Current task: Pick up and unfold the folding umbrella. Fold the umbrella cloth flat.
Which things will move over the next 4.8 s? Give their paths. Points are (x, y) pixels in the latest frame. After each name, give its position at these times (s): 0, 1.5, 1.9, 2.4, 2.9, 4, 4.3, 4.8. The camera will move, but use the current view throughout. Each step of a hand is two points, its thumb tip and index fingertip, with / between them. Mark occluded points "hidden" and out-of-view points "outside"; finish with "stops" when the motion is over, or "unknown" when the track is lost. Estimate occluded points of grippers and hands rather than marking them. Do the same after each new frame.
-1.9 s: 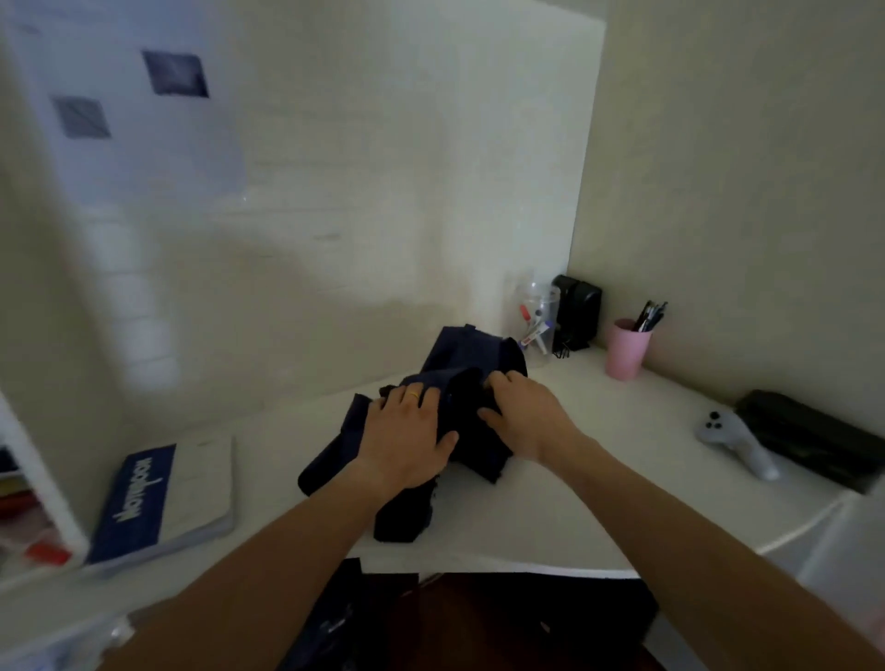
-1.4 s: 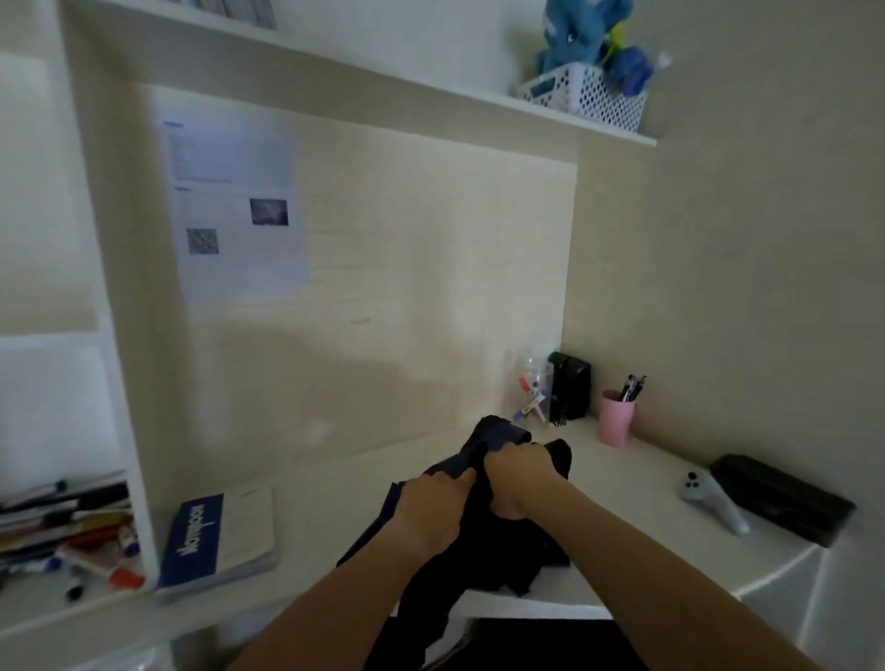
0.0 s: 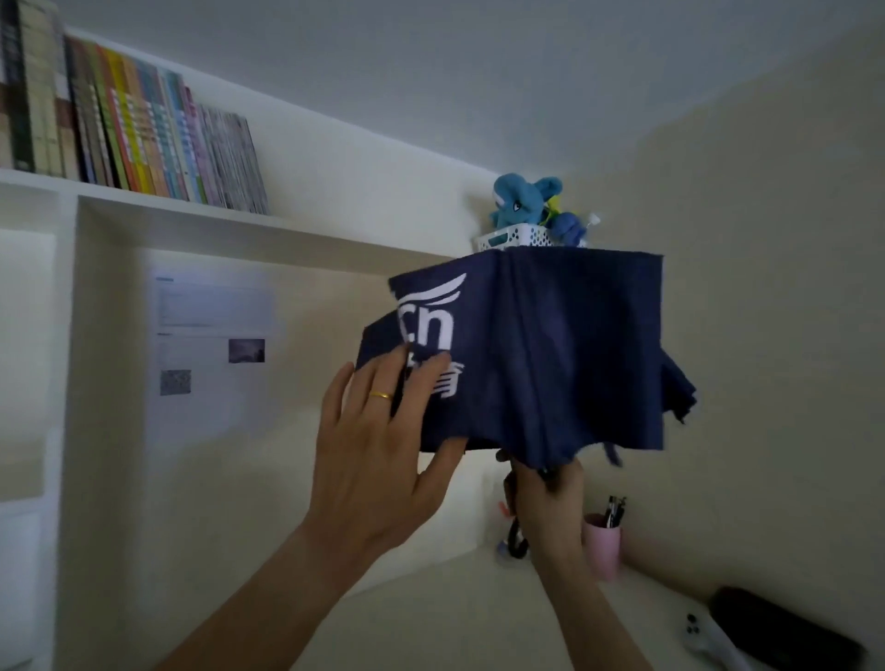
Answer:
navy blue folding umbrella: (532, 353) (414, 565) (411, 613) outside (390, 662) (398, 586) (364, 581) (389, 650)
left hand: (455, 424)/(435, 360) (426, 443)/(439, 451) (356, 557)/(371, 557) (335, 625)/(341, 639) (358, 620)/(361, 604) (412, 590)/(413, 593) (360, 578)/(349, 554) (381, 663)/(377, 580)
right hand: (517, 444)/(517, 444) (498, 571)/(482, 564) (477, 669)/(469, 619) outside (393, 581)/(397, 581) (430, 577)/(411, 578) (424, 603)/(423, 610) outside

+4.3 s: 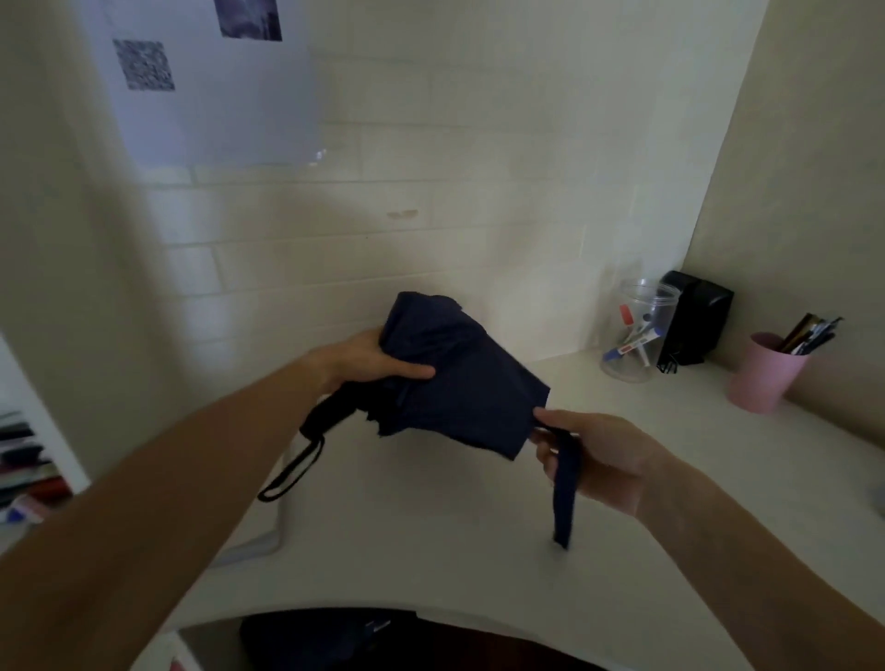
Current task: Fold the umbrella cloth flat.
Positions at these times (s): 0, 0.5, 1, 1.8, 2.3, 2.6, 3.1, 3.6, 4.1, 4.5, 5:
navy blue folding umbrella: (445, 380) (474, 456) (469, 476) (454, 474) (459, 456) (451, 462) (460, 468) (459, 472) (452, 474) stops
left hand: (439, 376)/(426, 344) (464, 463)/(460, 376) (432, 499)/(431, 438) (415, 397)/(418, 396) (430, 513)/(445, 463) (418, 552)/(436, 496) (426, 480)/(417, 446) (447, 426)/(451, 374) (426, 501)/(434, 479) (411, 589)/(417, 572) (415, 595)/(417, 562)
right hand: (528, 421)/(524, 427) (494, 578)/(475, 582) outside (511, 438)/(521, 429) (498, 391)/(511, 367) (468, 526)/(456, 487) (481, 501)/(484, 412) (497, 407)/(490, 384) (504, 499)/(489, 486) (499, 596)/(480, 574) (514, 530)/(491, 535)

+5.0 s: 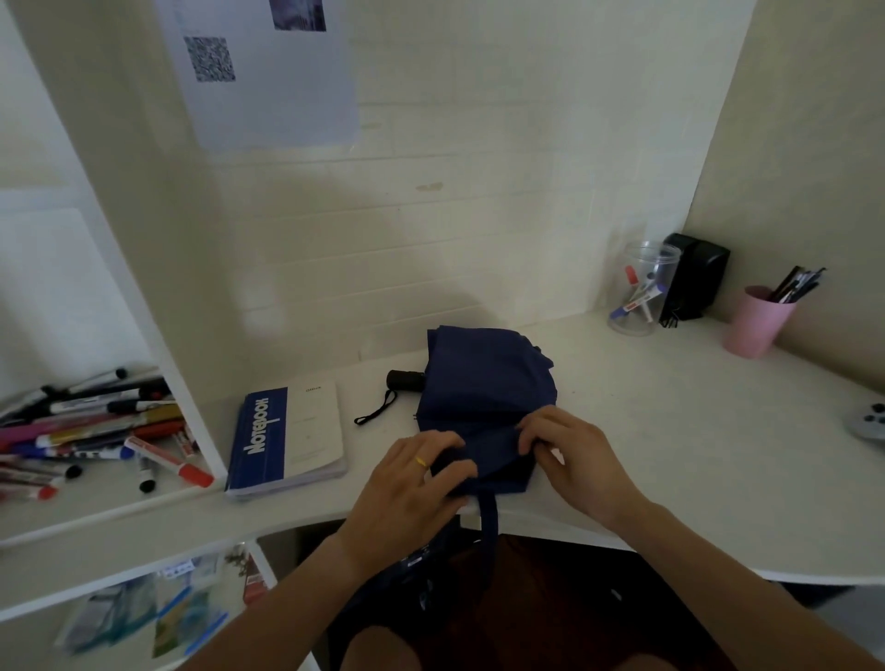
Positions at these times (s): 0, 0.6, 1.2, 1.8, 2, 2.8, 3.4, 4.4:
left hand: (467, 495)/(467, 470) (439, 476)/(457, 466) (457, 514)/(467, 477) (468, 491)/(473, 446) (459, 489)/(465, 440) (445, 363)/(428, 357) (442, 353)/(437, 350) (510, 453)/(506, 452)
right hand: (543, 446)/(526, 449) (519, 495)/(513, 482) (524, 503)/(524, 496) (509, 466)/(495, 439) (504, 488)/(492, 434) (523, 374)/(526, 356) (540, 369)/(544, 361) (529, 470)/(530, 445)

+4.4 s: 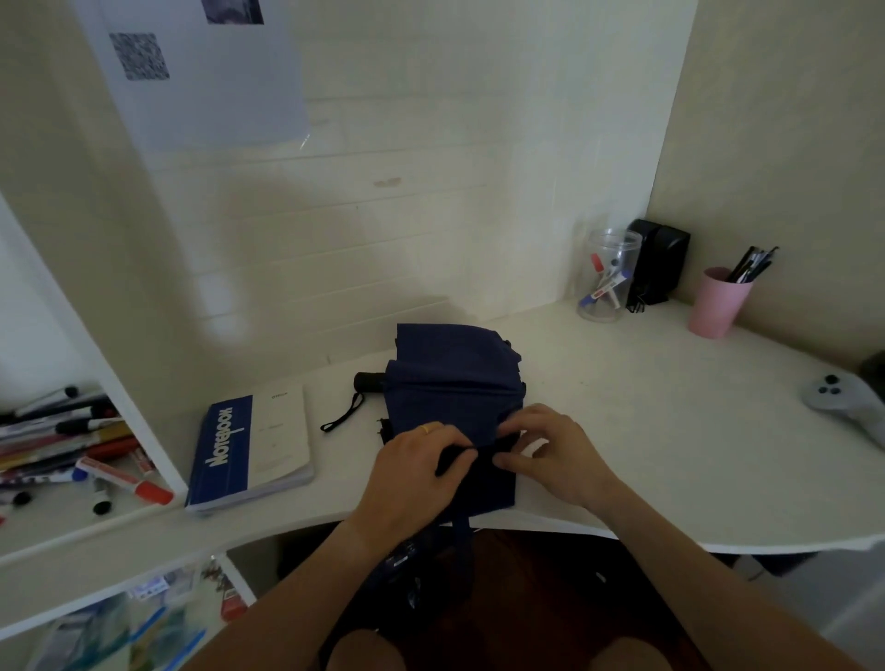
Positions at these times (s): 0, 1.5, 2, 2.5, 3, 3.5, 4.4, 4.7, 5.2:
left hand: (475, 448)/(472, 447) (423, 441)/(421, 447) (425, 512)/(439, 452) (418, 329)/(404, 348) (394, 315)/(390, 319) (389, 411)/(385, 414) (413, 422)/(401, 467) (412, 446)/(395, 489) (417, 461)/(409, 496)
right hand: (495, 463)/(496, 438) (500, 429)/(484, 427) (484, 493)/(464, 445) (490, 343)/(507, 351) (500, 328)/(504, 325) (506, 423)/(509, 413) (488, 417)/(491, 437) (493, 444)/(491, 449) (496, 461)/(505, 462)

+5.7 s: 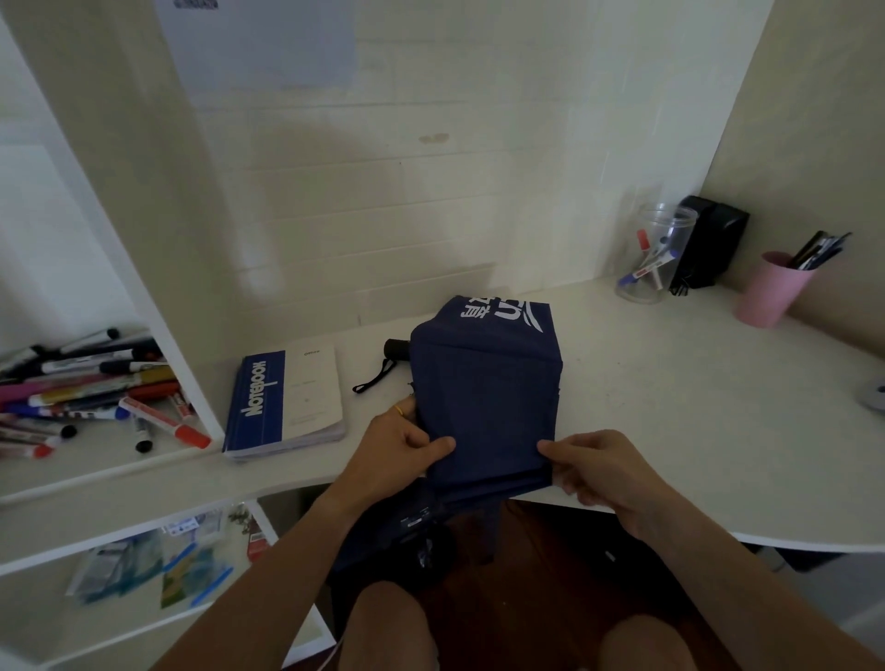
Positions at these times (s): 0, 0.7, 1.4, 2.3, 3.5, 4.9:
left hand: (451, 442)/(438, 472) (460, 462)/(474, 419) (446, 457)/(461, 404) (452, 454)/(463, 400) (439, 387)/(421, 373) (455, 395)/(442, 359)
right hand: (538, 442)/(546, 469) (502, 406)/(495, 399) (521, 446)/(508, 394) (519, 302)/(526, 301) (541, 390)/(536, 393) (508, 408)/(518, 382)

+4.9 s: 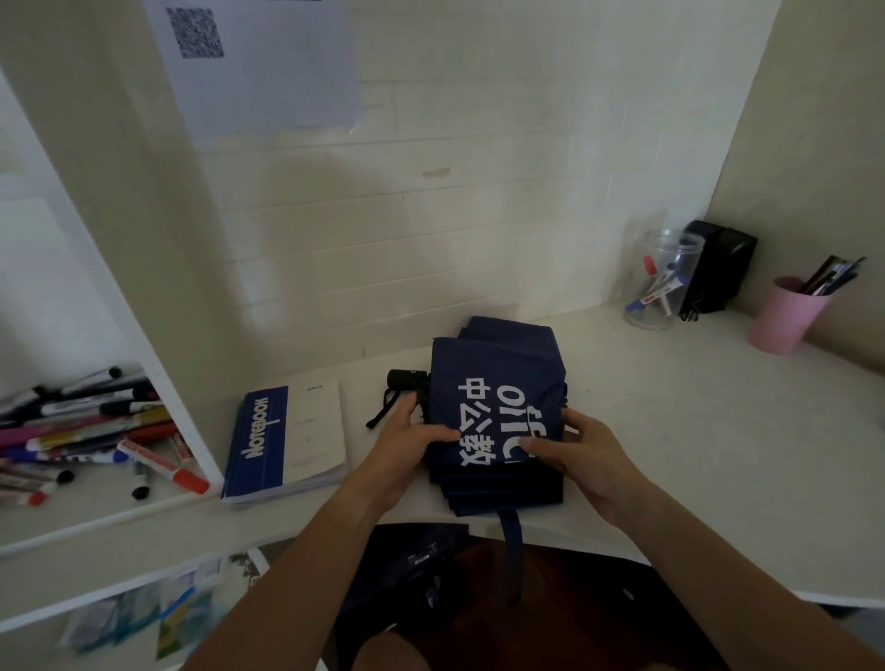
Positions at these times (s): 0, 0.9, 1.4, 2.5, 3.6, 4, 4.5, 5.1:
left hand: (461, 434)/(448, 397) (467, 410)/(436, 382) (456, 463)/(459, 429) (455, 476)/(456, 414) (469, 488)/(486, 449) (467, 488)/(485, 453) (447, 454)/(451, 454) (454, 453)/(454, 402)
right hand: (518, 449)/(527, 420) (534, 454)/(545, 435) (541, 451)/(565, 433) (521, 457)/(512, 420) (533, 330)/(547, 332) (555, 377)/(556, 379) (560, 494)/(555, 490) (542, 433)/(557, 437)

